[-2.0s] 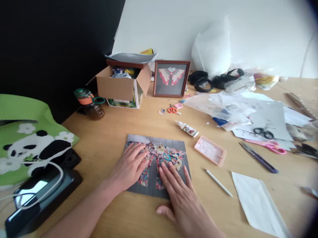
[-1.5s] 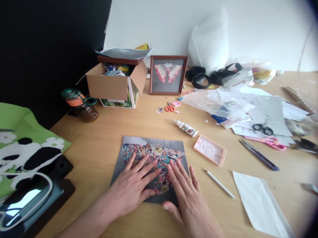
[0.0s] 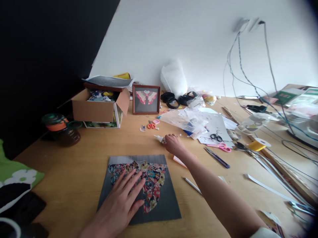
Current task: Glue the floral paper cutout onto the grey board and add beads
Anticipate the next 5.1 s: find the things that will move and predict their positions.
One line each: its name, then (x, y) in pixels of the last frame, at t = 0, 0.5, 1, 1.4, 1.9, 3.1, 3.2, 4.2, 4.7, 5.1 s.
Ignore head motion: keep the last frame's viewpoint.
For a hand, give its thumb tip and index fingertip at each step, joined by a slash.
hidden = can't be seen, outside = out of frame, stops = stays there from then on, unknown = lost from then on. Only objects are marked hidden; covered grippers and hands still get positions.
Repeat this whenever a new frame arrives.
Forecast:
small white glue bottle: (161, 139) (154, 132) (156, 134) (156, 134) (156, 134) (154, 136) (152, 139) (124, 173) (123, 175) (120, 184)
left hand: (140, 197)/(146, 180) (116, 174)/(118, 159) (117, 173)/(119, 160) (116, 173)/(118, 160) (119, 174)/(120, 161) (118, 175)/(120, 162) (121, 175)/(121, 162) (117, 179)/(118, 171) (121, 180)/(122, 169) (119, 180)/(124, 177)
right hand: (165, 143)/(165, 142) (152, 139)/(154, 136) (164, 129)/(162, 127) (159, 131)/(157, 132) (157, 121)/(159, 121) (149, 129)/(155, 131) (147, 130)/(153, 133) (129, 162)/(148, 172) (134, 166)/(145, 176) (130, 170)/(138, 171)

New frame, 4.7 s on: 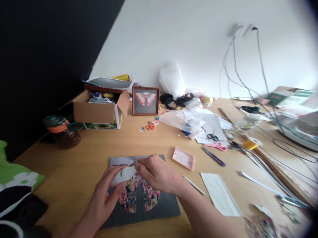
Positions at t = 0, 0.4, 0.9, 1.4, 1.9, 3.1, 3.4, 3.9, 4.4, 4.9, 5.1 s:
small white glue bottle: (124, 175) (121, 184) (119, 173) (127, 170) (123, 163) (122, 125) stops
pink bead tray: (183, 158) (183, 158) (183, 158) (183, 158) (183, 158) (183, 158) (183, 158) (183, 158) (179, 156) (163, 147) (155, 145)
white bead picker pen: (194, 185) (194, 185) (194, 185) (194, 185) (194, 185) (194, 185) (194, 185) (199, 163) (189, 160) (171, 149) (162, 146)
left hand: (123, 180)/(124, 169) (122, 180)/(126, 177) (122, 177)/(121, 168) (121, 178)/(121, 168) (115, 171)/(112, 161) (121, 176)/(124, 166) (125, 177)/(126, 164) (143, 197)/(149, 185) outside/(171, 223) outside/(172, 231) outside/(170, 231)
right hand: (136, 166)/(147, 175) (133, 170)/(140, 171) (129, 164)/(137, 172) (131, 162)/(143, 172) (110, 173)/(115, 168) (158, 142)/(159, 137) (193, 180)/(193, 180) (197, 164)/(197, 166) (189, 161)/(189, 165) (171, 151)/(172, 154) (163, 149)/(164, 151)

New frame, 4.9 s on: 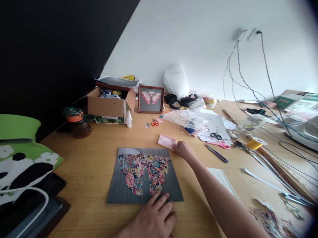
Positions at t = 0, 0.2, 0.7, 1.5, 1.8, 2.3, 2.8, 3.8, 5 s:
pink bead tray: (167, 142) (159, 140) (145, 139) (141, 139) stops
white bead picker pen: (175, 143) (166, 140) (166, 147) (164, 162) (166, 160) (171, 157) (160, 138) (155, 128) (150, 131)
left hand: outside/(175, 214) (175, 220)/(173, 214) (175, 217)/(173, 214) (174, 226)/(171, 212) (173, 219)/(173, 212) (129, 114)/(134, 134) unknown
right hand: (175, 146)/(176, 149) (167, 143)/(168, 146) (153, 141)/(154, 143) (166, 162)/(163, 159) (167, 161)/(163, 160) (167, 158)/(166, 159) (157, 142)/(161, 148) (154, 125)/(153, 130) (145, 133)/(147, 138)

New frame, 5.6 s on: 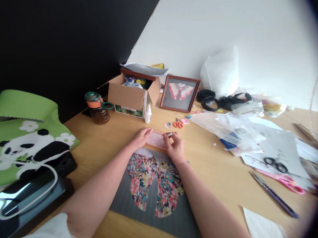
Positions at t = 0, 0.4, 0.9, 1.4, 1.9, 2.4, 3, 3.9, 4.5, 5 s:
white bead picker pen: (169, 134) (176, 133) (165, 127) (169, 126) (166, 126) (167, 127) (165, 127) (168, 127) (180, 123) (184, 125)
left hand: (153, 129)/(154, 134) (158, 143)/(156, 130) (151, 129)/(152, 125) stops
right hand: (164, 135)/(164, 140) (174, 131)/(171, 131) (152, 145)/(159, 131) (155, 143)/(163, 132) (156, 145)/(161, 133) (157, 145)/(162, 133) (156, 146)/(161, 133) (157, 147)/(162, 134) (179, 125)/(182, 125) (179, 125)/(178, 127)

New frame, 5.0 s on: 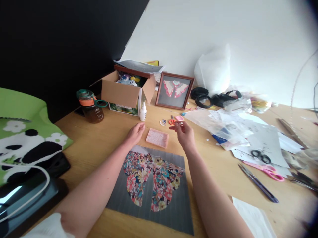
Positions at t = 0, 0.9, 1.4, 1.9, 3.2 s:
pink bead tray: (157, 138) (156, 137) (160, 137) (160, 137) (185, 136)
white bead picker pen: (178, 122) (163, 125) (164, 126) (164, 126) (187, 127)
right hand: (174, 122)/(173, 124) (158, 146)/(158, 132) (159, 147)/(159, 132) (159, 148)/(159, 133) (188, 124)/(184, 125)

